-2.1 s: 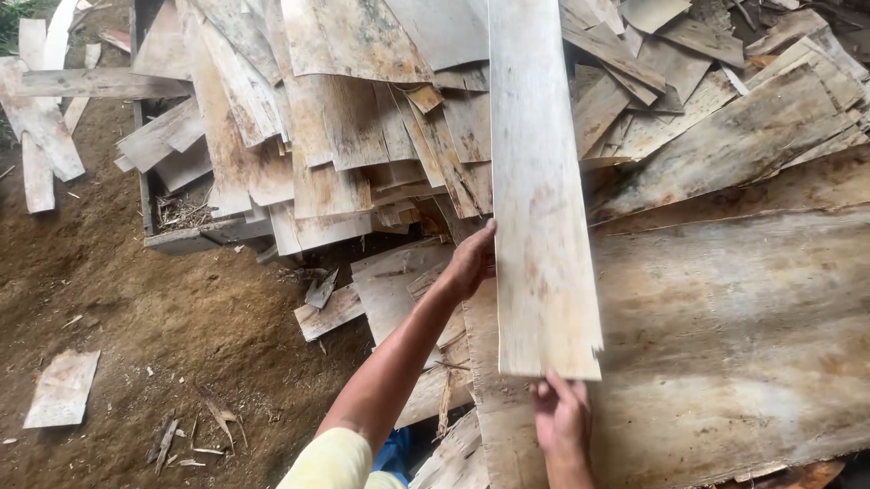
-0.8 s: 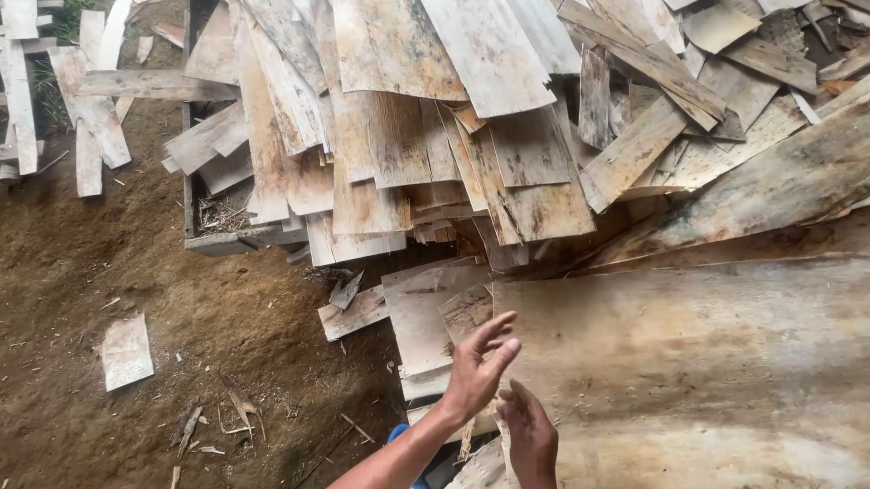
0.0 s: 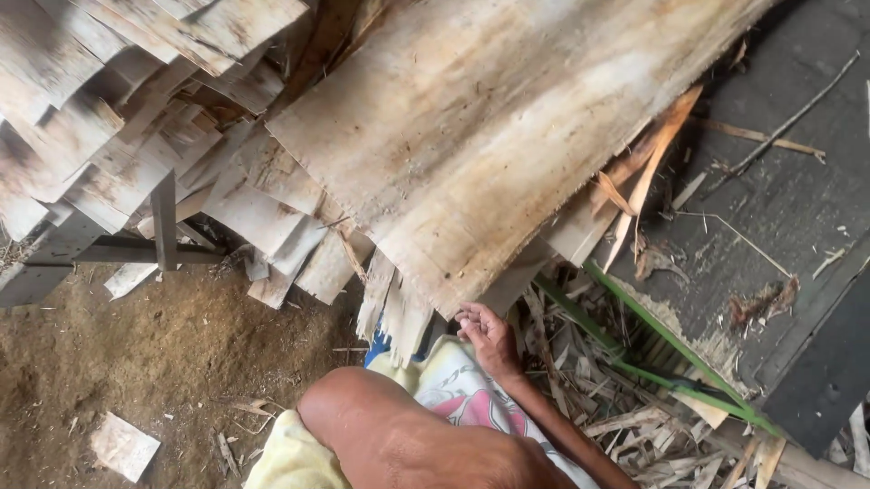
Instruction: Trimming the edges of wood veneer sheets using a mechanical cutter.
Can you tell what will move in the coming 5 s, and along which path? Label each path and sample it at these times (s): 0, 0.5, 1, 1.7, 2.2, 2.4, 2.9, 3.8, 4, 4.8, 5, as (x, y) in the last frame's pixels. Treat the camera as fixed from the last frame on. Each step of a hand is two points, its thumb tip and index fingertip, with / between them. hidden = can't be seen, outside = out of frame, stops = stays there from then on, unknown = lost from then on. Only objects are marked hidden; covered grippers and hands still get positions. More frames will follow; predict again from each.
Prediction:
wide pale veneer sheet: (496, 122) (496, 122) (483, 126) (529, 128) (609, 175) (726, 246) (806, 329) (784, 297) (779, 298) (782, 266) (787, 262)
left hand: outside (418, 249)/(411, 217) (380, 223)/(360, 215) (397, 265)/(411, 270) (457, 305)/(465, 296) (526, 357)/(527, 340) (632, 424)/(632, 427) (609, 426)/(622, 428) (625, 434)/(631, 427) (674, 364)/(670, 364) (679, 357)/(673, 355)
right hand: (465, 320)/(461, 304) (466, 300)/(481, 281) (474, 274)/(476, 273) (535, 343)/(542, 323) (608, 379)/(638, 346) (699, 461)/(727, 433) outside/(721, 488) outside outside outside outside

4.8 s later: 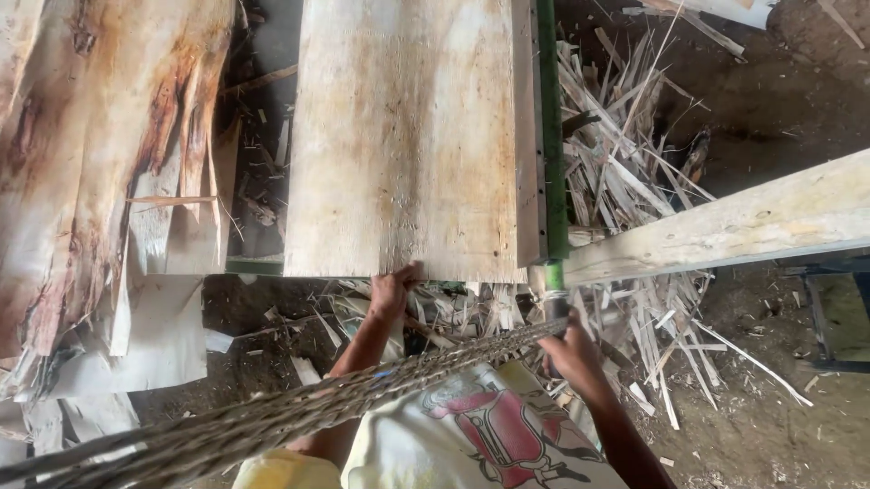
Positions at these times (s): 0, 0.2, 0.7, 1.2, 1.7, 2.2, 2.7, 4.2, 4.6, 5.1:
wide pale veneer sheet: (405, 129) (407, 123) (412, 126) (379, 146) (393, 161) (404, 129) (331, 122) (391, 143) (381, 148) (393, 125)
green cutter blade lever with black handle: (544, 143) (555, 136) (542, 145) (552, 136) (521, 132) (521, 132) (521, 132) (521, 132) (521, 132) (550, 114)
left hand: (412, 265)/(416, 266) (411, 257)/(415, 256) (413, 251)/(415, 248) (385, 288)/(386, 283) (377, 336)/(381, 328) (344, 336)/(343, 304) (387, 328)/(398, 309) (373, 341)/(380, 333) (385, 355)/(384, 350) (394, 331)/(398, 327)
right hand: (547, 337)/(559, 315) (565, 333)/(571, 314) (520, 327)/(535, 308) (542, 305)/(556, 293) (551, 311)/(525, 297) (496, 291)/(494, 275) (277, 258)/(276, 212) (495, 314)/(488, 314) (598, 299)/(569, 299) (588, 311)/(586, 288)

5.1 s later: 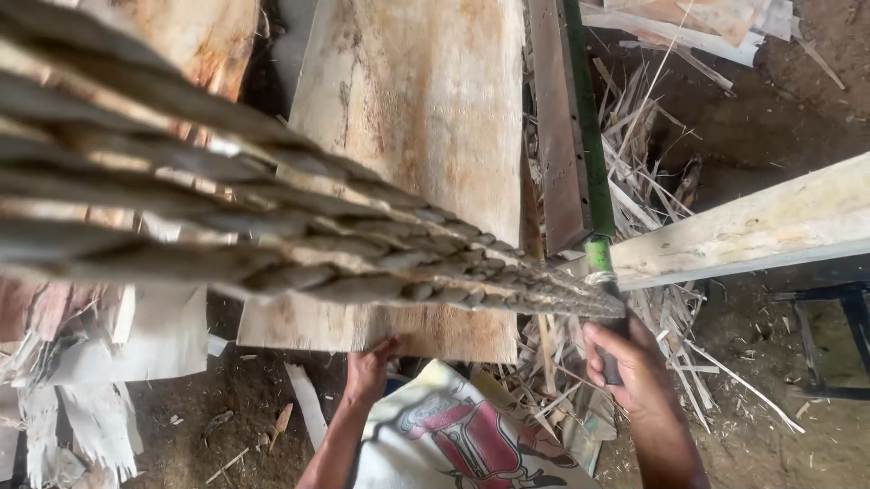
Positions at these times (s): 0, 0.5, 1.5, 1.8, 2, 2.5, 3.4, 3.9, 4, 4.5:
wide pale veneer sheet: (415, 143) (410, 152) (412, 144) (407, 144) (390, 154) (394, 176) (456, 65) (399, 192) (402, 205) (308, 222)
green cutter blade lever with black handle: (571, 136) (557, 144) (531, 159) (538, 156) (538, 162) (567, 154) stops
left hand: (397, 338)/(400, 336) (400, 310)/(400, 304) (411, 260)/(412, 264) (403, 266)/(404, 271) (382, 278)/(389, 280) (351, 317)/(359, 323) (323, 298)/(313, 288) (301, 276)/(301, 280) (305, 276)/(305, 274) (239, 328)/(243, 309)
right hand: (589, 330)/(587, 309) (556, 331)/(563, 318) (515, 348)/(529, 334) (532, 348)/(540, 329) (537, 337)/(543, 322) (536, 336)/(540, 335) (516, 335)/(507, 319) (506, 371)/(499, 346) (495, 373)/(503, 350) (445, 411)/(449, 382)

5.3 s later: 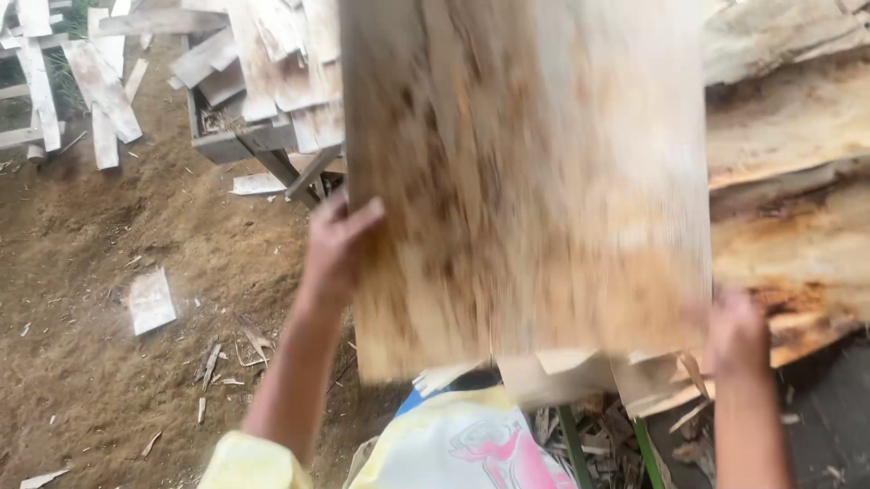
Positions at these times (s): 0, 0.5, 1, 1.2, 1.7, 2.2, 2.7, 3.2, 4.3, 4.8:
wide pale veneer sheet: (527, 170) outside stops
ragged red-stained veneer sheet: (788, 211) (788, 211) (788, 211) (788, 211) (788, 211) (788, 211) (668, 195) (702, 204) (779, 217) (738, 222)
left hand: (384, 204)/(376, 185) (409, 155)/(389, 129) (530, 371)/(555, 356) (564, 388)/(579, 374) (527, 323)/(529, 311) (494, 246)/(482, 232) (503, 246)/(499, 241) (496, 256)/(493, 255) (496, 305)/(491, 311) (506, 167)/(492, 137)
right hand: (686, 296)/(689, 266) (471, 286)/(461, 266) outside outside outside (594, 345)/(593, 328) (556, 292)/(564, 282) (698, 349)/(730, 363) (792, 361)/(793, 362) (725, 356)/(718, 361)

